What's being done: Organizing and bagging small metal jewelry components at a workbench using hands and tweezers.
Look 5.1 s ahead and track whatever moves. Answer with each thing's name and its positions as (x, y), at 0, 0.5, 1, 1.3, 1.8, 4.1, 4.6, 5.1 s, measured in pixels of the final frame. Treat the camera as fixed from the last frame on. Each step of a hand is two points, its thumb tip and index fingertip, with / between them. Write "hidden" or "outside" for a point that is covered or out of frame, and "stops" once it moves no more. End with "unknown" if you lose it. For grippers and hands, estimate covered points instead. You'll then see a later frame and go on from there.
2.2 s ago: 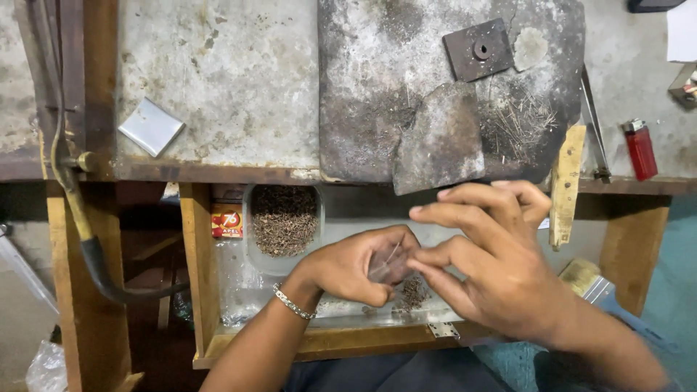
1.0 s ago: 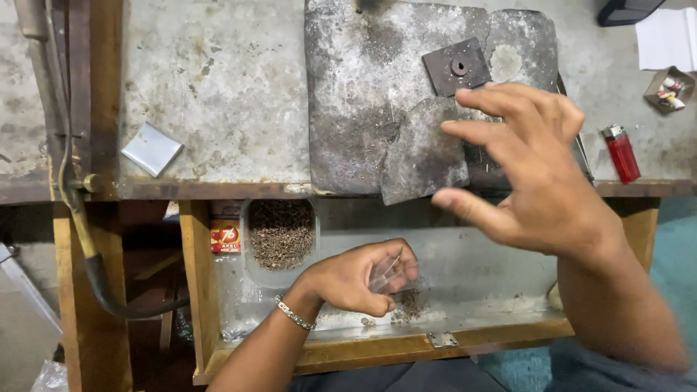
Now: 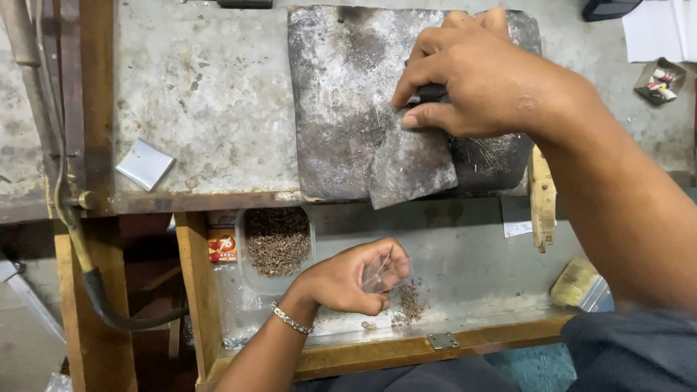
broken gray stone slab piece: (412, 161) (412, 161) (376, 194) (374, 196) (382, 178) hidden hidden (349, 47)
left hand: (381, 304)/(402, 279) (381, 305)/(399, 277) (389, 307)/(398, 275) (389, 310)/(399, 277) (394, 312)/(402, 277) (397, 316)/(402, 278) (398, 313)/(404, 275) (402, 320)/(408, 281)
right hand: (410, 127)/(401, 110) (389, 223)/(353, 158) (385, 216)/(376, 181) (378, 205)/(387, 188) (377, 210)/(383, 172) unknown

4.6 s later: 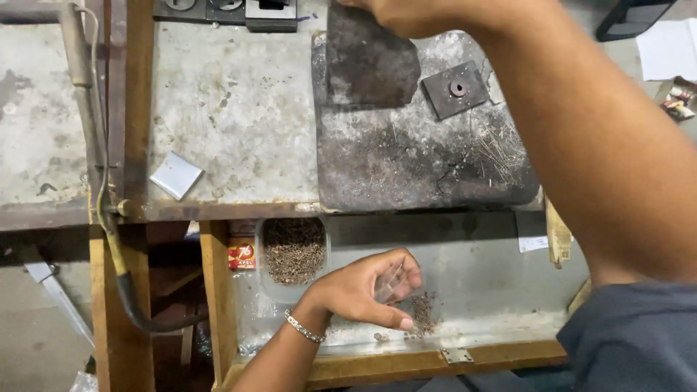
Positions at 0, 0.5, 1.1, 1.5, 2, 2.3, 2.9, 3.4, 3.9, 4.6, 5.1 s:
small clear plastic bag with metal wires: (392, 282) (392, 291) (398, 289) (392, 279) (381, 271) (378, 265) (395, 256) (402, 264) (416, 253) (434, 241) (444, 239)
left hand: (408, 325)/(414, 288) (412, 333)/(418, 294) (432, 322)/(432, 290) (425, 297)/(426, 272) (418, 291)/(424, 261) (411, 284)/(404, 249) (411, 262)/(409, 257) (420, 260)/(423, 253) (435, 271)/(427, 243) (434, 273)/(430, 262) (429, 269)/(423, 254)

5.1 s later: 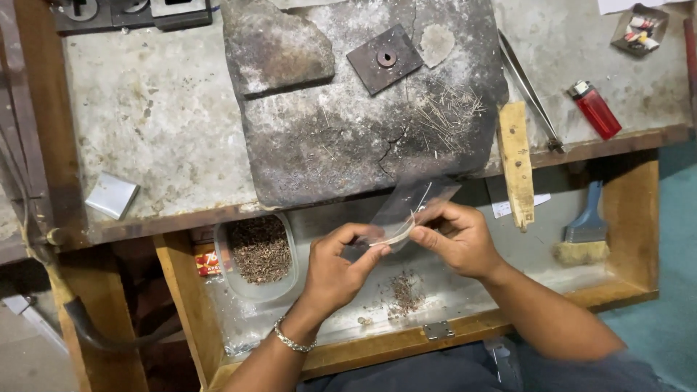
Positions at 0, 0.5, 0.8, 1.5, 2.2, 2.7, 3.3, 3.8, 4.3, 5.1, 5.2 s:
small clear plastic bag with metal wires: (409, 213) (414, 216) (418, 215) (413, 219) (647, 93) (583, 38) stops
long metal tweezers: (529, 91) (529, 91) (529, 91) (529, 91) (529, 91) (529, 91) (529, 91) (529, 91) (529, 91) (618, 106) (628, 121)
left hand: (389, 248)/(382, 233) (387, 243)/(381, 233) (390, 248)/(386, 239) (389, 250)/(389, 245) (378, 243)/(380, 236) (372, 238)/(373, 233) (370, 235)/(371, 234) (376, 243)/(375, 248) (372, 239)/(373, 244) (366, 239)/(367, 241) (366, 238)/(366, 241)
right hand: (410, 229)/(410, 222) (410, 241)/(412, 227) (415, 239)/(413, 224) (421, 239)/(417, 229) (668, 81)/(656, 83) (638, 2)/outside (670, 127)/(675, 149) (575, 206)/(599, 205) (569, 158)/(585, 142) (587, 85)/(592, 89) (602, 97)/(628, 98)

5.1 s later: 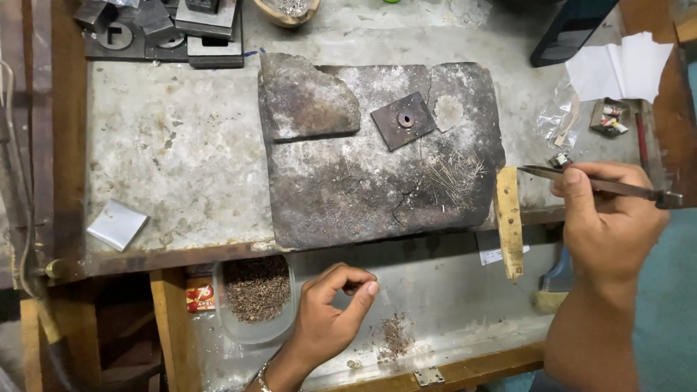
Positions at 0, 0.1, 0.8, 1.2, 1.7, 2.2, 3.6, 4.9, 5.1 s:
long metal tweezers: (599, 184) (608, 198) (502, 231) (519, 229) (511, 225) (502, 221) (499, 239) (529, 228) (531, 246)
right hand: (574, 164)/(577, 167) (586, 175)/(608, 179) (473, 218)/(502, 226) (492, 215)/(527, 226) (482, 215)/(521, 223) (475, 213)/(513, 219) (470, 224)/(505, 239) (503, 210)/(533, 230) (503, 234)/(537, 247)

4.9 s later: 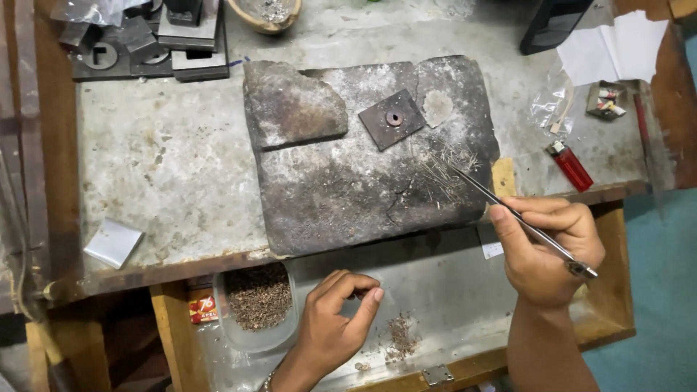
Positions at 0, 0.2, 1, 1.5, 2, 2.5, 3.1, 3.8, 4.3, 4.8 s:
long metal tweezers: (523, 221) (526, 239) (536, 226) (527, 235) (540, 236) (535, 223) (541, 218) (511, 197) (515, 196) (510, 209)
right hand: (496, 204)/(527, 222) (497, 229)/(532, 239) (512, 221)/(544, 225) (504, 229)/(534, 237) (518, 232)/(550, 238) (510, 216)/(542, 223) (516, 208)/(548, 218) (482, 192)/(517, 197) (486, 189)/(518, 196) (480, 203)/(514, 206)

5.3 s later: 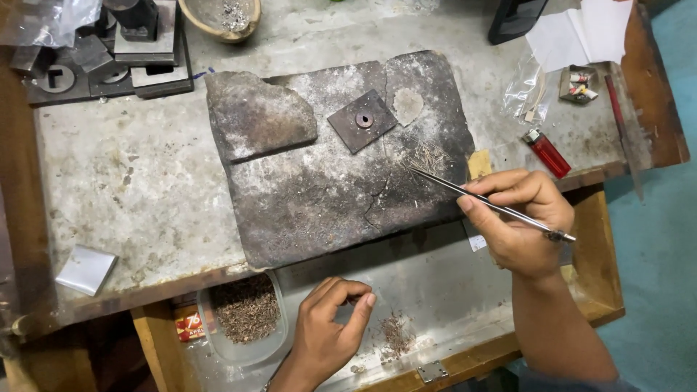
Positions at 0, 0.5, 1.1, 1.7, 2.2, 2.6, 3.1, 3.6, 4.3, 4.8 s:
long metal tweezers: (491, 204) (498, 216) (498, 213) (498, 172) (508, 176) (521, 165) (514, 159) (494, 160) (514, 150) (530, 167)
right hand: (464, 199)/(494, 202) (467, 214)/(499, 215) (470, 205)/(501, 214) (469, 163)/(501, 170) (483, 172)/(514, 176) (496, 163)/(528, 163) (488, 157)/(520, 160) (465, 161)/(500, 159) (484, 157)/(520, 147) (504, 165)/(539, 169)

